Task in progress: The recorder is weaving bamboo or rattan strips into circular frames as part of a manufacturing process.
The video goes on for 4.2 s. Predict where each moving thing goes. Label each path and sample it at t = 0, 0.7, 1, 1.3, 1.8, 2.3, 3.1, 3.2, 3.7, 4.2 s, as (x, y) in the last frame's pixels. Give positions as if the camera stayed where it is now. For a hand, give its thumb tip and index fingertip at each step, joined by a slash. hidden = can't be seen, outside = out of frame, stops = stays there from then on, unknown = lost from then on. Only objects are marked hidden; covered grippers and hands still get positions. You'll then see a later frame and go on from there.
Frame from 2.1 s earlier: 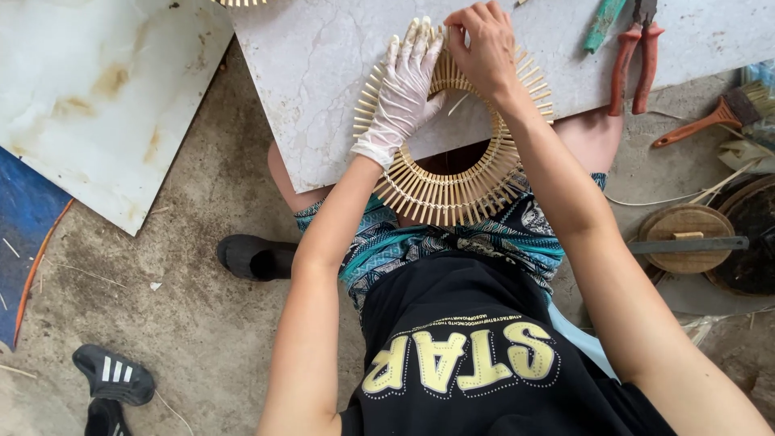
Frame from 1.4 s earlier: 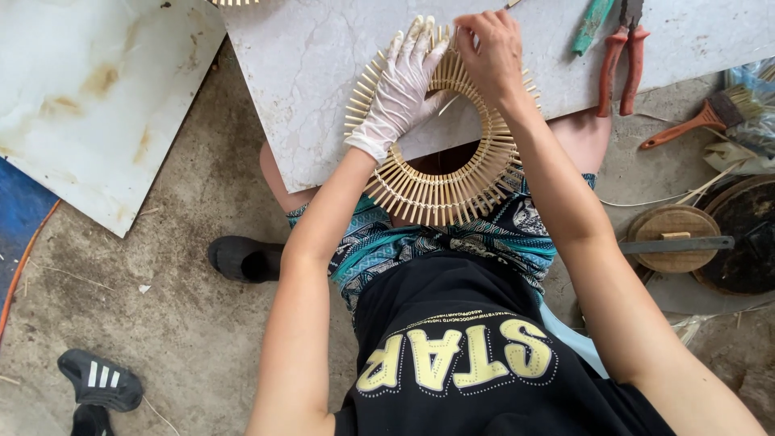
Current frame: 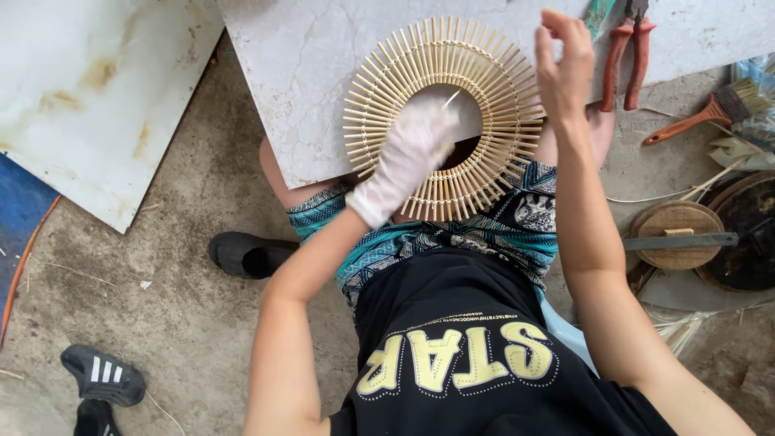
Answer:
woven bamboo ring frame: (443, 119) (423, 91) (395, 95) (390, 92) (388, 91) (391, 90) (386, 86) (373, 93) (351, 100) (371, 112)
left hand: (451, 140)/(454, 112) (336, 106)/(363, 88) (286, 78)/(297, 74) (404, 90)/(362, 31) (432, 131)/(436, 57) (433, 130)/(437, 57) (429, 196)/(414, 96) (409, 201)/(386, 113) (247, 144)/(272, 124) (281, 157)/(299, 138)
right hand: (541, 33)/(544, 14) (567, 76)/(558, 68) (490, 163)/(485, 169) (459, 178)/(452, 188) (463, 155)/(455, 168) (470, 146)/(452, 150) (472, 129)/(449, 112) (460, 131)/(442, 117) (482, 65)/(472, 49) (476, 70)/(463, 76)

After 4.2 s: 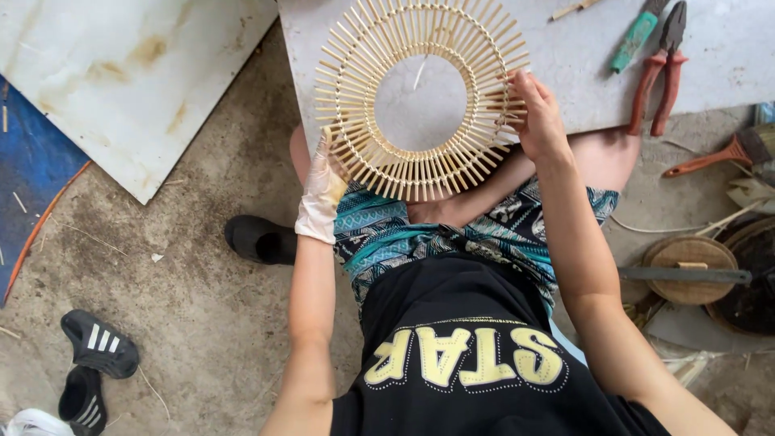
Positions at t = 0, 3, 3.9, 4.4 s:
woven bamboo ring frame: (423, 97) hidden outside outside
woven bamboo ring frame: outside outside outside (470, 92)
left hand: (323, 134)/(341, 121) outside (369, 42)/outside (453, 86)/(417, 38)

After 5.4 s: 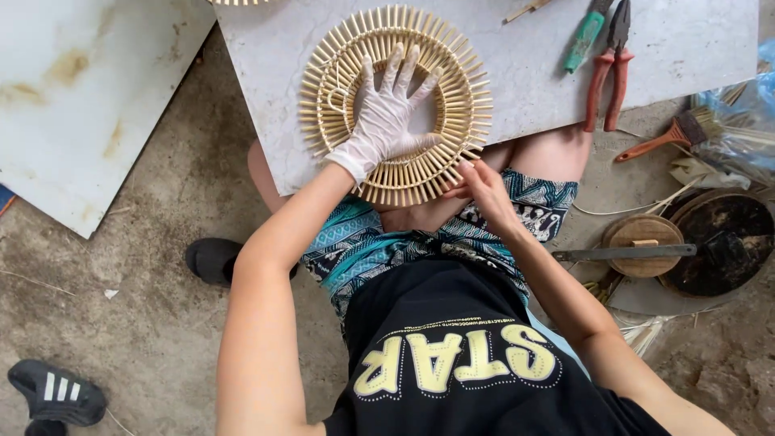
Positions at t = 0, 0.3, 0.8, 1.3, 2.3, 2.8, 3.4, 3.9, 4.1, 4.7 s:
woven bamboo ring frame: (396, 107) (404, 104) (399, 94) (403, 89) (380, 68) (378, 76) (380, 77) (388, 75) stops
red-handled pliers: (613, 61) (613, 61) (613, 61) (613, 61) (490, 177) (464, 194) (459, 187) (455, 218) (464, 198) (461, 201)
left hand: (443, 142)/(436, 69) (409, 76)/(375, 25) (443, 134)/(441, 58) (446, 127)/(440, 55) (401, 119)/(403, 107) (391, 123)/(401, 83) (390, 119)/(396, 73) (376, 119)/(392, 82) (394, 123)/(404, 95) (399, 123)/(409, 78)
right hand: (468, 162)/(455, 162) (500, 168)/(490, 167) (447, 179)/(435, 192) (448, 173)/(437, 183) (483, 197)/(483, 178) (468, 200)/(456, 196) (458, 207)/(462, 176) (460, 230)/(445, 217) (462, 217)/(458, 206) (462, 210)/(453, 204)

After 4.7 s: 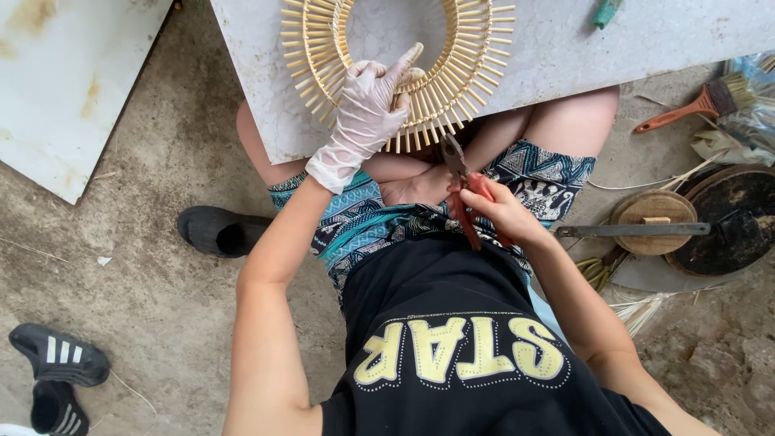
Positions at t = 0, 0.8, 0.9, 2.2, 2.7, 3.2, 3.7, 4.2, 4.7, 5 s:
woven bamboo ring frame: (397, 39) (384, 42) (383, 41) (380, 35) (384, 38) (382, 36) (382, 45) (438, 32) (421, 39) (415, 39)
red-handled pliers: (467, 185) (691, 11) (685, 7) (668, 8) stops
left hand: (403, 98)/(416, 47) (438, 68)/outside (444, 72)/outside (436, 76)/outside (435, 73)/outside (343, 69)/(314, 21) (346, 74)/(324, 23) (379, 57)/(359, 0) (371, 65)/(363, 23) (362, 62)/(358, 22)
right hand: (466, 194)/(457, 187) (662, 32)/outside (658, 23)/outside (428, 135)/(418, 149) (434, 132)/(420, 146) (422, 13)/(435, 6) outside outside outside outside

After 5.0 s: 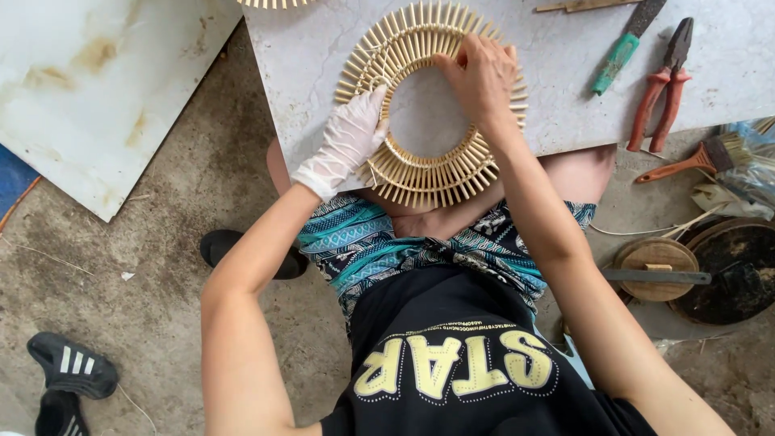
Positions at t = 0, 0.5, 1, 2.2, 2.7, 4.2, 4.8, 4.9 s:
woven bamboo ring frame: (431, 105) (428, 113) (423, 118) (438, 134) (439, 139) (443, 145) stops
left hand: (382, 122)/(380, 90) (452, 136)/(421, 64) (471, 158)/(454, 81) (394, 227)/(398, 228) (447, 116)/(444, 37) (432, 117)/(413, 47) (438, 115)/(429, 45) (437, 117)/(430, 46)
right hand: (442, 59)/(465, 63) (479, 202)/(475, 223) (471, 197)/(462, 212) (491, 49)/(489, 39) (472, 43)/(472, 35) (434, 48)/(429, 39) (442, 41)/(443, 37) (440, 43)/(441, 41)

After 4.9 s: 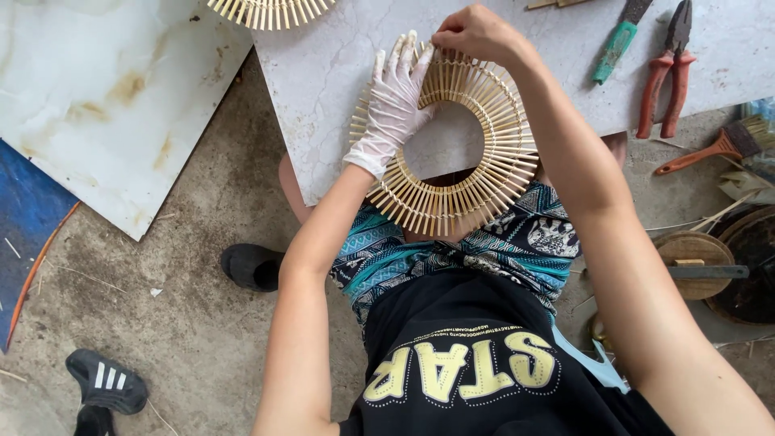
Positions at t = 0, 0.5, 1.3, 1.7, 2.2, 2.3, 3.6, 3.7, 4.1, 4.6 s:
left hand: (440, 109)/(426, 39) (439, 109)/(428, 42) (444, 111)/(435, 48) (444, 112)/(436, 51) (439, 112)/(418, 51) (441, 114)/(426, 51) (449, 108)/(445, 44) (451, 109)/(451, 48) (450, 108)/(454, 51) (444, 110)/(438, 49)
right hand: (436, 37)/(438, 35) (442, 38)/(443, 30) (456, 45)/(454, 37) (459, 43)/(461, 43) (461, 38)/(459, 28) (449, 43)/(446, 33) (487, 38)/(492, 34) (489, 48)/(494, 41) (473, 43)/(475, 39) (450, 42)/(450, 35)

